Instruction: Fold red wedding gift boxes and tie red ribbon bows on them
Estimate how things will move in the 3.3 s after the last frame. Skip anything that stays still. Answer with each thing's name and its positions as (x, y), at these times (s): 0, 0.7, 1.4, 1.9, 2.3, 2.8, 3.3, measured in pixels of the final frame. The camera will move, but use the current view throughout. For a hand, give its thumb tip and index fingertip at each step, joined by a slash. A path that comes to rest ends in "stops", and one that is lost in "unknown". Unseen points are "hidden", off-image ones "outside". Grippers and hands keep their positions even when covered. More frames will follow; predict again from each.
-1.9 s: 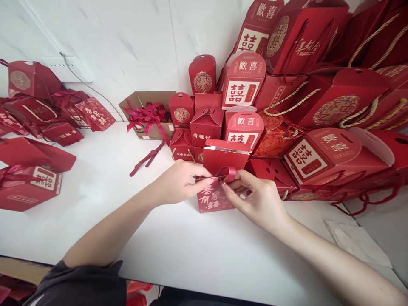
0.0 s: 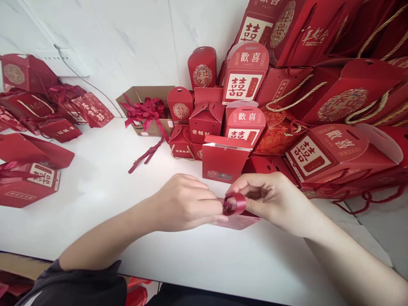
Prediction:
small red patterned gift box: (235, 218) (222, 216) (222, 214) (223, 216) (222, 218) (220, 222) (217, 212)
red satin ribbon: (234, 204) (232, 201) (230, 194) (228, 204) (227, 200) (223, 206) (220, 185)
left hand: (227, 218)/(212, 213) (226, 210)/(216, 206) (223, 207)/(218, 206) (221, 202)/(216, 199) (221, 208)/(219, 204) (219, 208)/(212, 194) (221, 200)/(213, 201)
right hand: (232, 200)/(231, 203) (234, 198)/(230, 202) (231, 193)/(227, 196) (235, 196)/(225, 201) (225, 202)/(226, 202) (225, 208)/(224, 209) (229, 195)/(228, 197)

